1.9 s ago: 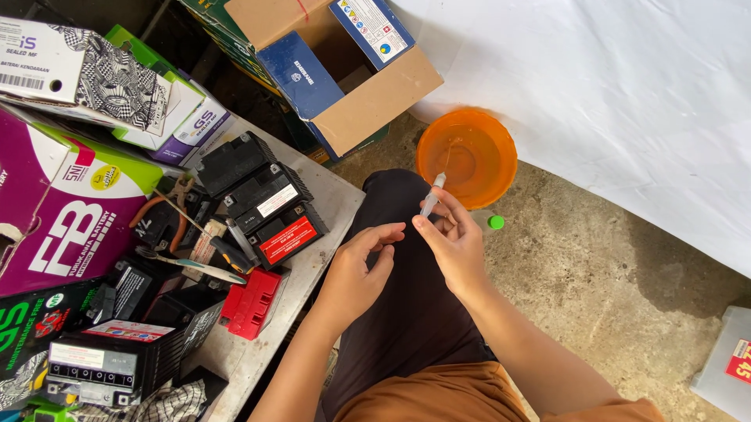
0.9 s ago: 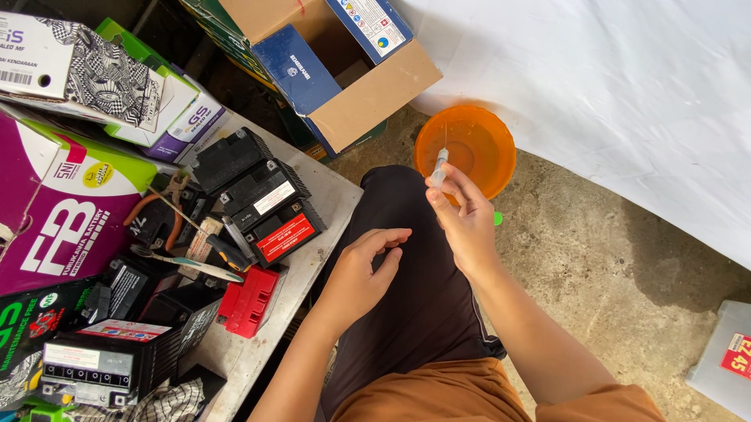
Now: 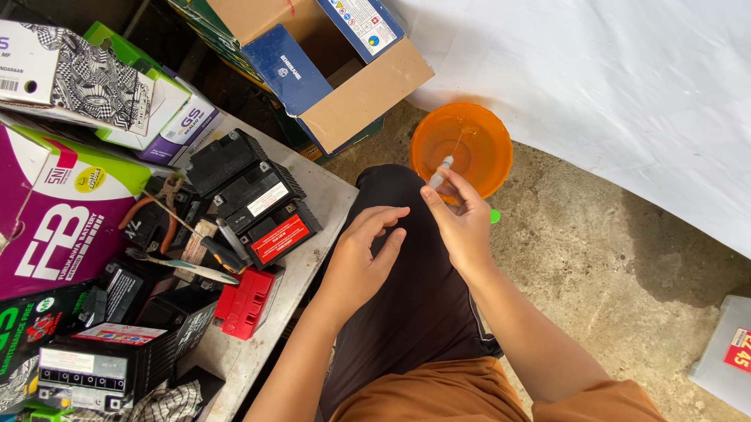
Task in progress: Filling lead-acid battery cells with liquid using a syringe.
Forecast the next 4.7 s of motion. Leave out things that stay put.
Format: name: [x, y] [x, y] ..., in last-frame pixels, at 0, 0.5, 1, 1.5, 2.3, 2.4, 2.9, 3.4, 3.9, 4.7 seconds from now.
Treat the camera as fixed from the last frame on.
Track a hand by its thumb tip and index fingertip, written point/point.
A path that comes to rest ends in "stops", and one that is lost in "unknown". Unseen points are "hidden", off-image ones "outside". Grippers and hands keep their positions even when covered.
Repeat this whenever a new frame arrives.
clear plastic syringe: [440, 173] [429, 179] [427, 178] [424, 170] [227, 278] [168, 309] [34, 404] [28, 418] outside outside
left hand: [402, 232]/[408, 212] [400, 232]/[404, 210] [391, 231]/[394, 208] [385, 234]/[390, 212] [194, 414]/[179, 394] outside outside outside outside outside
right hand: [423, 188]/[440, 168] [415, 196]/[428, 175] [416, 193]/[430, 174] [411, 190]/[421, 174] [246, 265]/[226, 246] [187, 295]/[163, 280] [22, 394]/[6, 382] [12, 409]/outside outside outside

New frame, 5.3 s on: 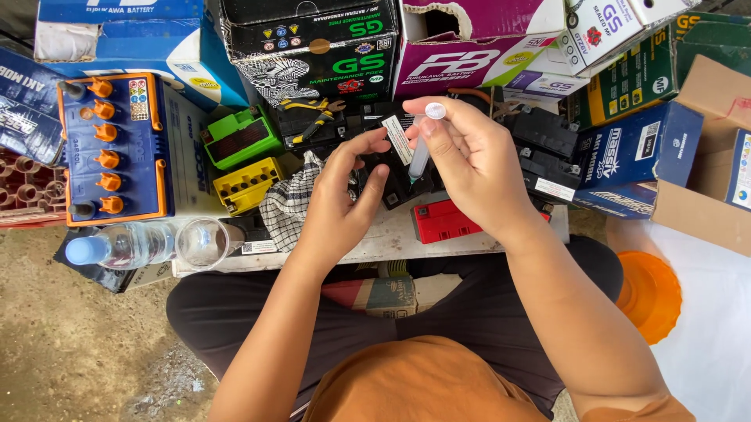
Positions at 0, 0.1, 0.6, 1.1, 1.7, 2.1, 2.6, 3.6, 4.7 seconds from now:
black and white checkered cloth: [298, 203] [298, 203] [298, 203] [298, 203] [298, 203] [298, 203] [298, 203] [327, 213] [311, 210]
left hand: [385, 174]/[382, 133] [386, 172]/[384, 132] [395, 171]/[396, 130] [417, 175]/[420, 139] [417, 176]/[421, 155] [419, 177]/[426, 159] [401, 199]/[391, 156] [336, 234]/[349, 220] [301, 217]/[313, 208]

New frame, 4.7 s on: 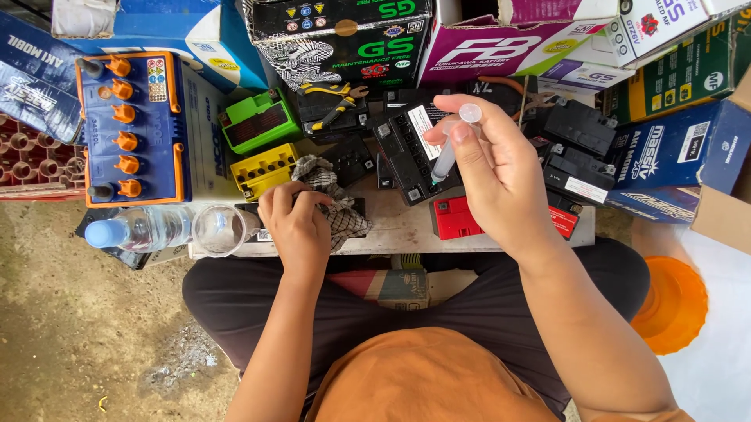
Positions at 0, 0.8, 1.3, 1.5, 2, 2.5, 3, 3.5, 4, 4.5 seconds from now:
black and white checkered cloth: [325, 202] [303, 202] [298, 196] [296, 194] [296, 182] [269, 98] [263, 120] stops
clear plastic cup: [222, 229] [222, 229] [222, 229] [222, 229] [222, 229] [222, 229] [222, 229] [217, 216] [217, 212] [225, 216]
left hand: [314, 209]/[327, 200] [322, 175]/[313, 157] [341, 187]/[323, 161] [340, 208]/[315, 162] [306, 208]/[307, 164] [292, 125]/[246, 76] [249, 228]/[187, 191] [247, 225]/[200, 185] [247, 221]/[192, 178] [262, 218]/[183, 181]
right hand: [456, 129]/[436, 104] [451, 130]/[435, 103] [453, 128]/[436, 101] [455, 129]/[440, 100] [456, 129]/[440, 101] [457, 127]/[438, 99] [458, 125]/[441, 97] [456, 124]/[441, 97] [457, 124]/[443, 95] [459, 122]/[447, 91]

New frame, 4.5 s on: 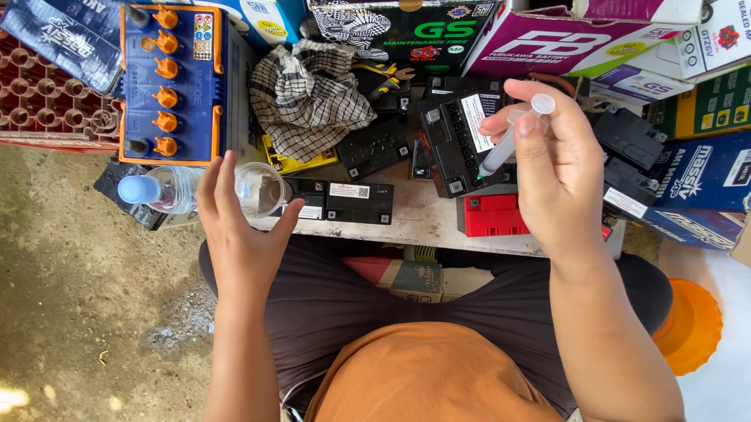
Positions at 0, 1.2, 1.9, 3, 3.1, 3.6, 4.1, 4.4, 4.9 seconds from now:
left hand: [299, 200]/[231, 156] [492, 171]/[488, 105] [491, 172]/[486, 103] [488, 176]/[491, 151] [486, 176]/[489, 152] [486, 176]/[491, 154] [488, 176]/[497, 154] [488, 181]/[500, 160] [489, 182]/[501, 161]
right hand: [520, 121]/[510, 87] [531, 130]/[514, 104] [519, 127]/[493, 107] [518, 126]/[501, 110] [521, 126]/[503, 111] [523, 124]/[503, 121] [528, 125]/[509, 121] [519, 134]/[503, 128] [521, 135]/[505, 128]

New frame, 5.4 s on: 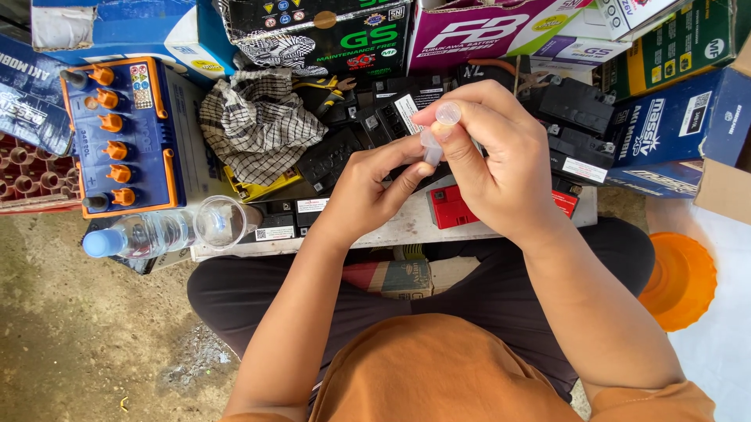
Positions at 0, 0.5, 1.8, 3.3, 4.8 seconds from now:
clear plastic syringe: [433, 143] [434, 142] [435, 140] [565, 209] [698, 326]
left hand: [429, 171]/[435, 152] [429, 172]/[438, 147] [425, 173]/[434, 153] [515, 269]/[522, 240] [671, 321]/[704, 338]
right hand: [435, 123]/[421, 120] [435, 118]/[422, 117] [436, 110]/[421, 114] [535, 207]/[538, 200] [641, 318]/[673, 312]

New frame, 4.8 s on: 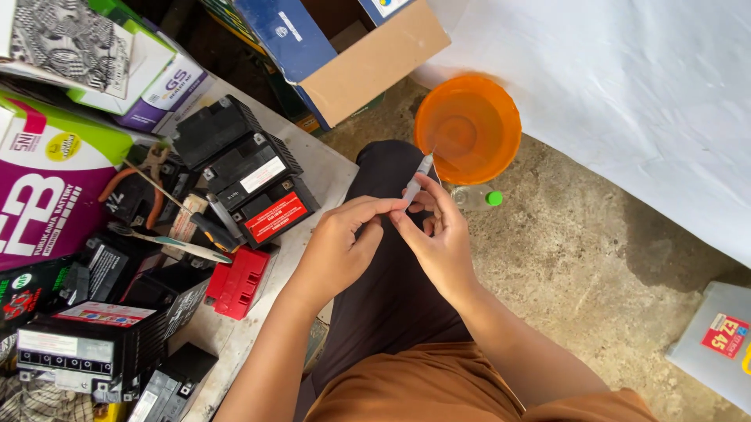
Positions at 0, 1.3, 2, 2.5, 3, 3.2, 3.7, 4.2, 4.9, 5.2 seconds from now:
clear plastic syringe: [414, 185] [434, 182] [256, 226] outside outside outside outside outside outside outside
left hand: [375, 221]/[403, 209] [376, 233]/[396, 203] [209, 372]/[211, 348] outside outside outside outside [27, 402]/outside outside [54, 421]/[15, 399]
right hand: [390, 216]/[417, 175] [416, 192]/[429, 176] [280, 247]/[276, 217] outside outside outside outside outside outside outside

